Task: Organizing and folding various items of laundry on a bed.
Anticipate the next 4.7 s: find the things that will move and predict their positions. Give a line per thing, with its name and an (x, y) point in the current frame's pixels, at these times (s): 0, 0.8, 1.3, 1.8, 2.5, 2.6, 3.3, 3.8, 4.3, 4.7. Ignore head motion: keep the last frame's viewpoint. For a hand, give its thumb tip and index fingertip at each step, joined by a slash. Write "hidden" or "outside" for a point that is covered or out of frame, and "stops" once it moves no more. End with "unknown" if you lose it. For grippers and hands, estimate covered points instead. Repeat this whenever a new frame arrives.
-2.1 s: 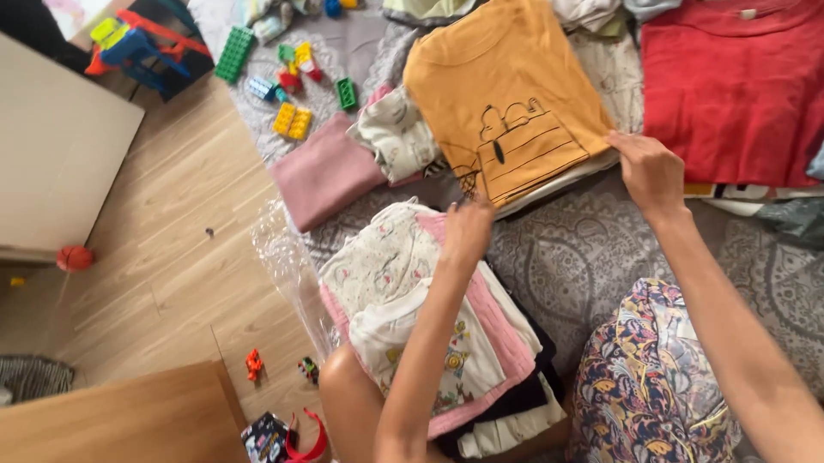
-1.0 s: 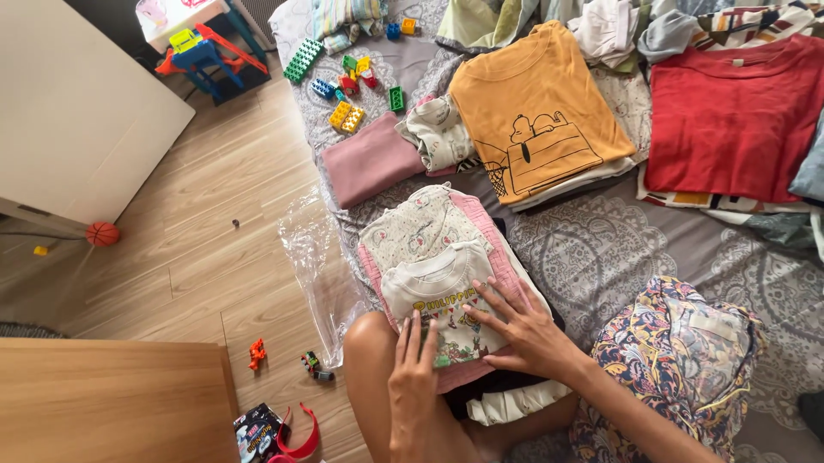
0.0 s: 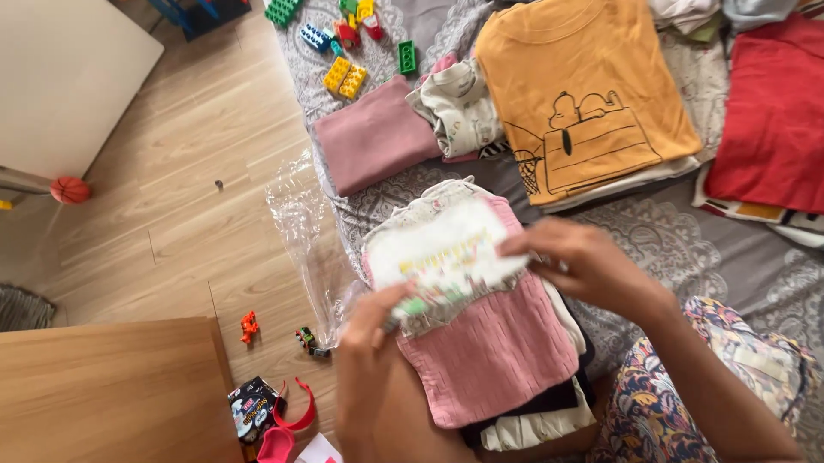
white Philippines print t-shirt: (444, 257) (444, 287) (444, 277) (308, 167) (465, 102) (468, 106) (461, 136) stops
white baby garment with small colorful prints: (460, 107) (443, 102) (616, 154) (685, 268) (695, 284) (693, 285) (691, 218) (492, 44) (461, 98) (461, 98)
cream patterned baby pajama top: (431, 212) (431, 212) (431, 212) (431, 212) (431, 212) (431, 212) (431, 212) (431, 212) (443, 263) (405, 271)
left hand: (401, 321)/(409, 290) (442, 353)/(443, 315) (455, 334)/(456, 296) (278, 136)/(298, 150) (466, 156)/(485, 129) (473, 167)/(485, 147) (468, 271)/(428, 233) (491, 303)/(447, 240) (431, 276)/(420, 249) (362, 335)/(343, 304)
right hand: (529, 267)/(506, 248) (477, 127)/(472, 99) (664, 152)/(647, 138) (726, 275)/(716, 260) (734, 300)/(731, 277) (732, 299)/(730, 279) (708, 243)/(718, 230) (494, 109)/(505, 77) (414, 221)/(421, 200) (408, 229)/(424, 216)

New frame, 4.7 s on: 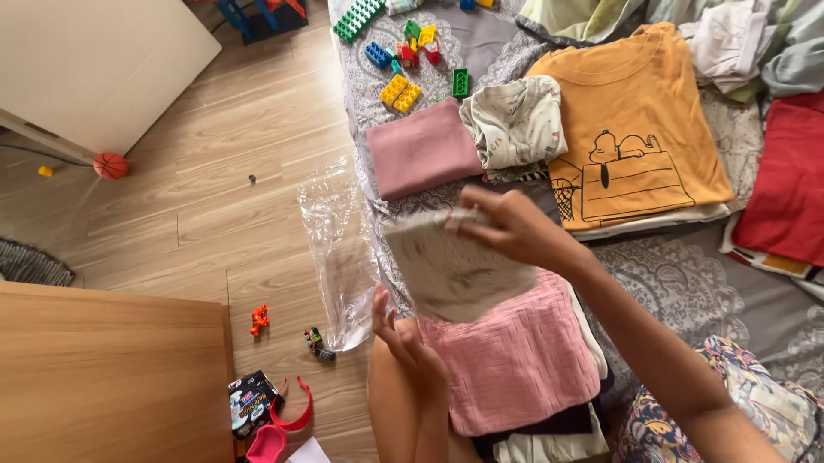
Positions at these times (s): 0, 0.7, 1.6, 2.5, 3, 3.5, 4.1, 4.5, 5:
cream patterned baby pajama top: (457, 266) (507, 304) (516, 306) (516, 306) (506, 310) (512, 373) (503, 356) (512, 366) (517, 369)
cream patterned baby pajama pants: (733, 135) (733, 135) (733, 135) (755, 290) (770, 396) (799, 366) (734, 368) (731, 382) (643, 254)
left hand: (400, 327)/(383, 296) (464, 303)/(432, 283) (446, 288)/(421, 292) (457, 290)/(440, 281) (498, 324)/(499, 304) outside (539, 407)/(520, 394) (580, 457)/(583, 453) outside/(530, 458)
right hand: (457, 232)/(471, 223) (575, 393)/(559, 386) (738, 197)/(713, 163) unknown

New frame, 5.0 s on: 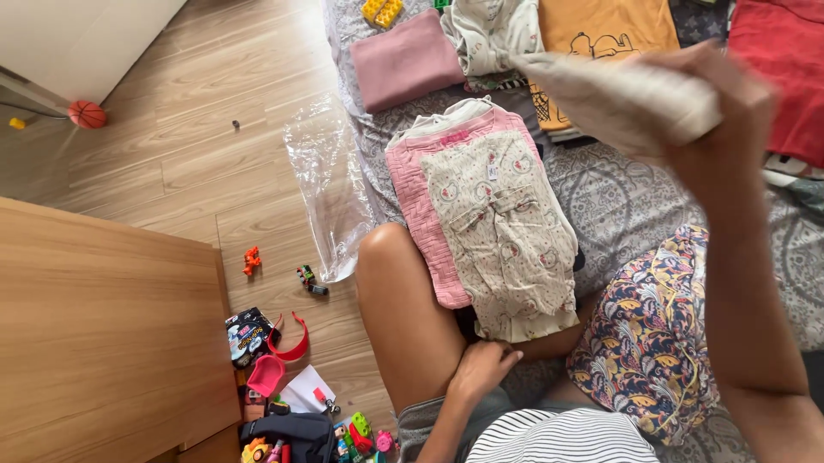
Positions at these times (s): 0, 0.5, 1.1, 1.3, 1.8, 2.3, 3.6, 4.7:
cream patterned baby pajama top: (502, 231) (502, 231) (502, 231) (502, 231) (482, 234) (507, 213) outside (500, 16)
cream patterned baby pajama pants: (618, 100) (502, 216) (520, 113) (502, 218) (510, 224) (515, 230) hidden hidden
left hand: (523, 356)/(511, 356) (499, 325)/(483, 308) (492, 333)/(465, 310) (496, 330)/(475, 315) (509, 334)/(513, 346) (484, 279)/(492, 273) (476, 239)/(454, 206) (489, 297)/(481, 242)
right hand: (636, 117)/(634, 87) (529, 281)/(503, 252) (553, 146)/(540, 117) (532, 260)/(498, 250) (558, 289)/(587, 256) (599, 251)/(586, 235) outside (514, 292)/(494, 235)

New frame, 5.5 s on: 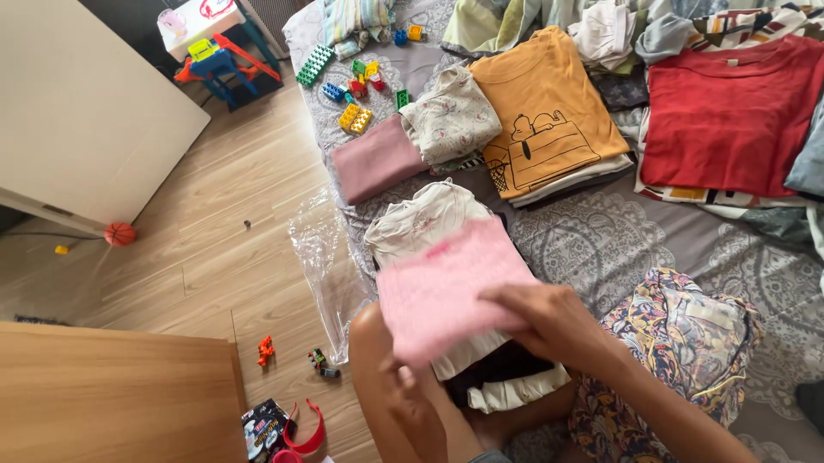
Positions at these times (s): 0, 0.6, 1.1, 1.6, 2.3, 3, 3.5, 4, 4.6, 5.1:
pink textured knit top: (457, 293) (527, 339) (638, 292) (730, 98) (722, 116) stops
cream t-shirt: (425, 225) (425, 225) (425, 225) (425, 225) (425, 225) (451, 259) (595, 340) (561, 41) (545, 121) (552, 126)
right hand: (502, 328)/(482, 300) (560, 406)/(586, 345) (676, 275)/(670, 269) (779, 134)/(818, 120) (546, 318)/(550, 260) (545, 277)/(531, 265) (665, 204)/(657, 182) (699, 38)/(694, 36) (611, 192)/(608, 163) (523, 335)/(494, 311)

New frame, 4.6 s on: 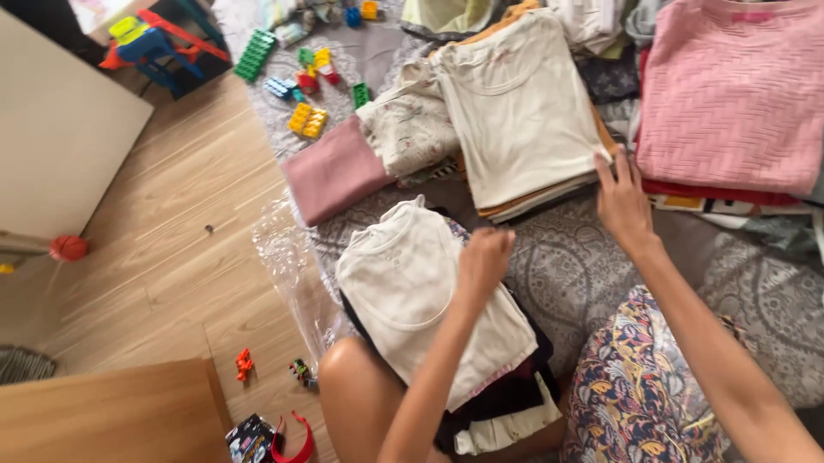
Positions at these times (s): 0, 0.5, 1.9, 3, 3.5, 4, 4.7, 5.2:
white scoop-neck tank top: (427, 302) (427, 302) (502, 46) (520, 122) stops
mint baby shirt with teal collar: hidden hidden (419, 265) (409, 271) (503, 348) (427, 253) (345, 186) (345, 186)
white shirt with pink lettering: hidden hidden (458, 330) (458, 330) (458, 330) (458, 330) (453, 325) (451, 369)
left hand: (508, 240)/(504, 235) (473, 373)/(462, 335) (470, 74)/(470, 52) (407, 310)/(401, 279) (553, 433)/(545, 387) (480, 385)/(453, 347) (467, 382)/(453, 352) (430, 392)/(425, 367)
right hand: (595, 186)/(593, 154) (508, 352)/(475, 333) unknown

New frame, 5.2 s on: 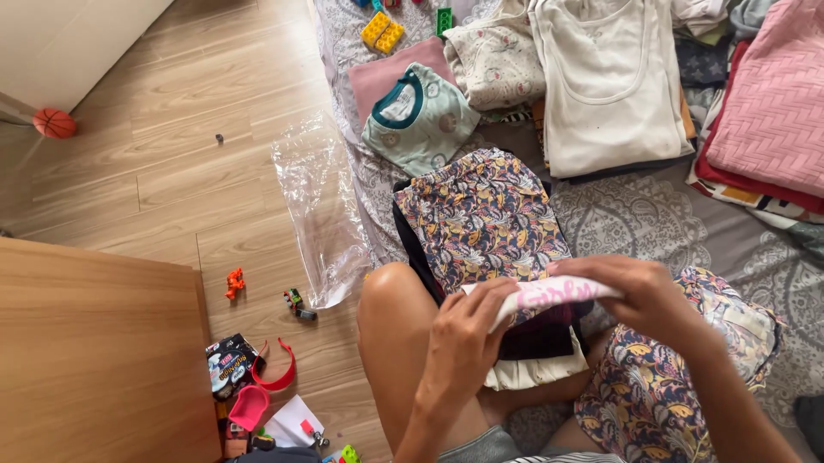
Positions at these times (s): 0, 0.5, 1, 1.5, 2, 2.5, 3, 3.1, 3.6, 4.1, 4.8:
white shirt with pink lettering: (541, 293) (543, 70) (509, 56) stops
paisley pajama top with yellow piping: (689, 367) (689, 367) (689, 367) (689, 367) (689, 367) (689, 367) (639, 372) (641, 373) (653, 378) (668, 381) outside
left hand: (511, 313)/(515, 287) (503, 111)/(506, 73) (485, 121)/(491, 84) (438, 212)/(423, 184) (492, 302)/(468, 268) (597, 343)/(611, 330) (641, 287)/(626, 288) (647, 288)/(629, 282) (652, 270)/(640, 264) (677, 302)/(662, 270) outside
right hand: (596, 295)/(559, 270) (598, 76)/(571, 53) (543, 120)/(533, 79) (526, 238)/(544, 207) (553, 274)/(563, 272) (725, 348)/(740, 338) (732, 362)/(719, 354) (735, 360)/(728, 355) (771, 364)/(778, 356) (786, 365)/(809, 355) outside

